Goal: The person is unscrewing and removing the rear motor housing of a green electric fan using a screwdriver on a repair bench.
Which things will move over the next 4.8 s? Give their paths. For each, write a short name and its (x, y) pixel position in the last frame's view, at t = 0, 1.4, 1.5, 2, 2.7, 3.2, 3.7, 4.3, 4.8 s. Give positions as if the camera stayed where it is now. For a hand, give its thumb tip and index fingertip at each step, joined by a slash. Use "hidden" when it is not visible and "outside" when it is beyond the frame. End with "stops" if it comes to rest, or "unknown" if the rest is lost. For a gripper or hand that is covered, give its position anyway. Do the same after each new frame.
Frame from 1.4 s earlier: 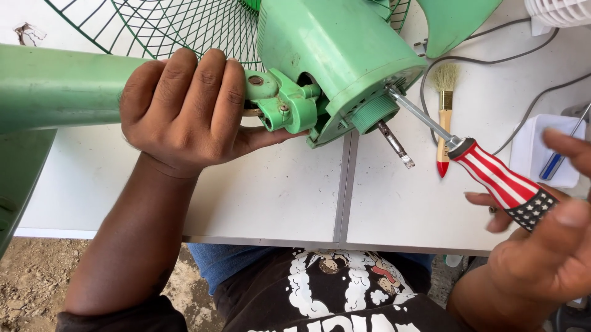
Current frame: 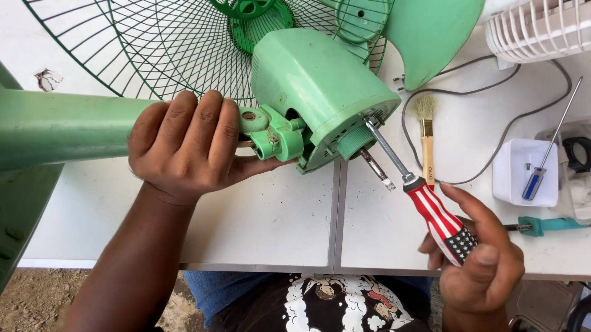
American flag handle screwdriver: (427, 201) (432, 195) (423, 199) (430, 199) (414, 207) (428, 201) (436, 198) stops
right hand: (488, 245)/(450, 188) (454, 234)/(546, 231) (418, 229)/(468, 217) (433, 229)/(447, 247) (438, 251)/(441, 235) (478, 240)/(503, 214) (495, 244)/(496, 207) (475, 262)/(523, 195) (481, 223)/(507, 185)

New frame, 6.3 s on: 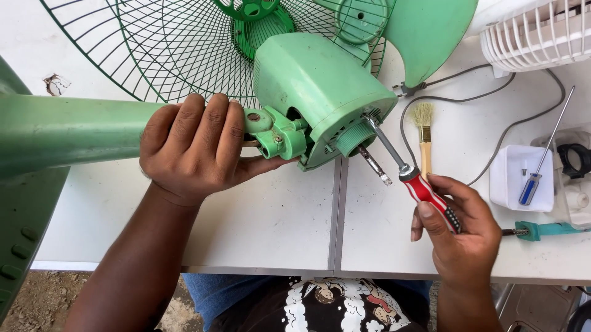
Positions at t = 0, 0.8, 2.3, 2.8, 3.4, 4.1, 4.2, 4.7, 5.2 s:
green electric fan body: (263, 124) (264, 122) (262, 121) (260, 128) (278, 145) (290, 148) (291, 146) (289, 149) (285, 149)
American flag handle screwdriver: (417, 187) (410, 192) (439, 197) (416, 154) (410, 165) (480, 194) (487, 196) (526, 169) (500, 186)
green vented motor cover plate: (351, 133) (351, 131) (350, 132) (351, 153) (356, 196) (425, 224) (440, 236) (461, 187) (457, 188)
left hand: (291, 159)/(232, 112) (288, 161)/(233, 109) (291, 157)/(232, 111) (287, 167)/(235, 115) (278, 179)/(258, 131) (293, 179)/(268, 132) (292, 173)/(268, 133) (296, 183)/(268, 133) (291, 186)/(263, 134)
right hand: (422, 204)/(431, 181) (414, 208)/(412, 185) (415, 194)/(415, 203) (395, 184)/(394, 162) (412, 135)/(372, 134) (472, 197)/(433, 181) (482, 202)/(457, 194) (496, 176)/(503, 171) (490, 185)/(517, 178)

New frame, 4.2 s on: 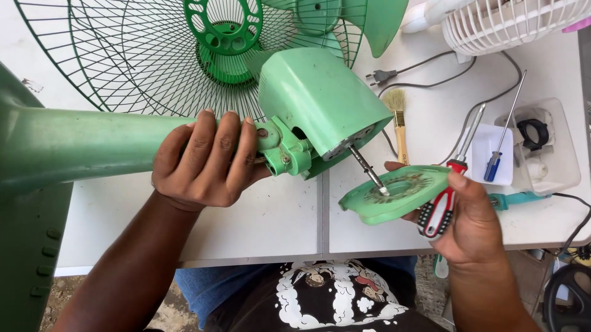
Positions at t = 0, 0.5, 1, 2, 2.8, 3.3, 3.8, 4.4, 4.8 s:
green electric fan body: (271, 137) (269, 140) (265, 140) (266, 151) (262, 174) (266, 169) (263, 173) (268, 181) (271, 187)
American flag handle screwdriver: (454, 172) (492, 148) (468, 165) (481, 147) stops
green vented motor cover plate: (397, 193) (426, 161) (416, 170) stops
left hand: (272, 162)/(248, 127) (278, 172)/(248, 126) (273, 174)/(243, 127) (267, 179)/(242, 135) (250, 218)/(235, 152) (254, 208)/(238, 150) (251, 210)/(233, 155) (260, 217)/(239, 161) (273, 232)/(242, 170)
right hand: (451, 178)/(429, 174) (466, 156)/(471, 151) (460, 164)/(484, 156) (319, 177)/(381, 133) (397, 248)/(385, 122) (349, 167)/(346, 145) (348, 176)/(340, 158) (522, 144)/(535, 137) (498, 163)/(510, 158)

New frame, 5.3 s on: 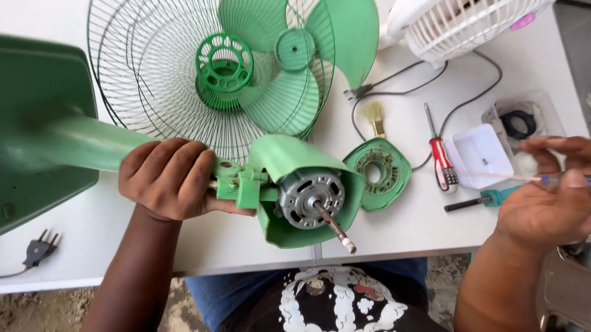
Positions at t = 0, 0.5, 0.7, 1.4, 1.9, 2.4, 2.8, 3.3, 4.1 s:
green electric fan body: (233, 172) (188, 74) (186, 67) (204, 86) (197, 83) (74, 41) (72, 74) (97, 67) (123, 64)
blue handle long screwdriver: (538, 179) (477, 151) (457, 146) (413, 152) (407, 149) (468, 140) (431, 172) (404, 140) (390, 137)
left hand: (253, 218)/(206, 160) (206, 67)/(129, 93) (195, 61)/(126, 101) (220, 63)/(166, 102) (213, 62)/(144, 94) (104, 21)/(71, 62) (71, 92)/(85, 46) (104, 93)/(106, 55) (131, 85)/(121, 56)
right hand: (567, 173)/(558, 149) (502, 145)/(485, 155) (472, 144)/(464, 154) (429, 154)/(423, 163) (423, 150)/(417, 157) (498, 143)/(481, 146) (474, 180)/(452, 175) (431, 142)/(419, 147) (417, 138)/(406, 142)

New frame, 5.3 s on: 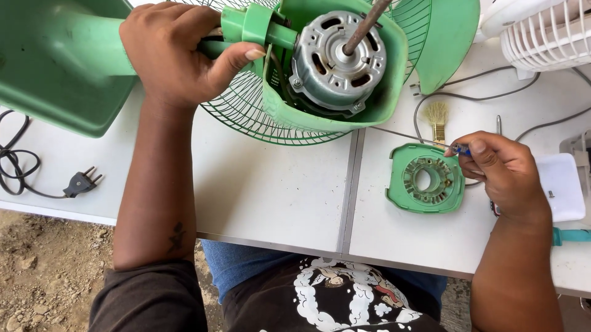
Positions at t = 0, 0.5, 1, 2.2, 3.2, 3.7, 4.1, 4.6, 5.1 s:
green electric fan body: (235, 32) (250, 39) (227, 31) (217, 58) (195, 59) (183, 56) (192, 54) (181, 52) (204, 56)
blue handle long screwdriver: (452, 148) (458, 135) (444, 142) (437, 153) (435, 161) (437, 177) (430, 156) (430, 162) (419, 158)
left hand: (262, 46)/(191, 53) (278, 55)/(227, 49) (250, 48)/(185, 51) (241, 86)/(195, 57) (215, 91)/(187, 49) (207, 87)/(179, 46) (217, 84)/(181, 48) (208, 85)/(173, 48) (234, 83)/(179, 59)
right hand: (473, 143)/(452, 149) (466, 142)/(467, 131) (453, 151)/(445, 142) (440, 159)/(435, 152) (430, 171)/(438, 163) (423, 177)/(447, 170) (434, 163)/(432, 151) (425, 153)/(444, 161) (425, 168)/(420, 155)

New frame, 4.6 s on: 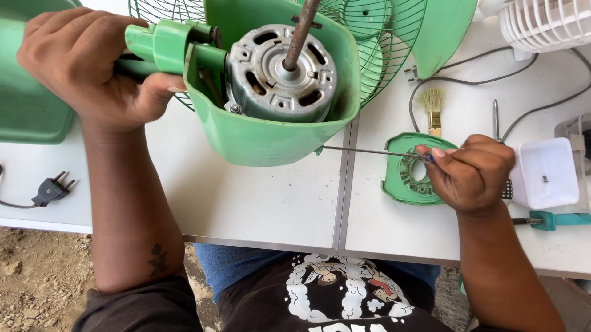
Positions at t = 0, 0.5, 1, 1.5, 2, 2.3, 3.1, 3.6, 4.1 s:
green electric fan body: (148, 48) (176, 51) (176, 51) (179, 51) (182, 54) (166, 51) stops
blue handle long screwdriver: (424, 157) (412, 152) (424, 153) (414, 152) (423, 147) (409, 142) (414, 147) (411, 151) (409, 151)
left hand: (182, 86)/(140, 43) (212, 82)/(148, 56) (214, 84)/(146, 60) (213, 82)/(148, 60) (216, 82)/(155, 57) (203, 83)/(146, 49) (203, 86)/(146, 51) (206, 85)/(145, 54) (201, 82)/(141, 54)
right hand: (419, 147)/(438, 155) (419, 163)/(414, 149) (415, 141)/(444, 150) (423, 157)/(416, 154) (421, 142)/(444, 140) (419, 149)/(411, 139) (406, 150)/(426, 139) (404, 139)/(419, 144) (413, 157)/(411, 148)

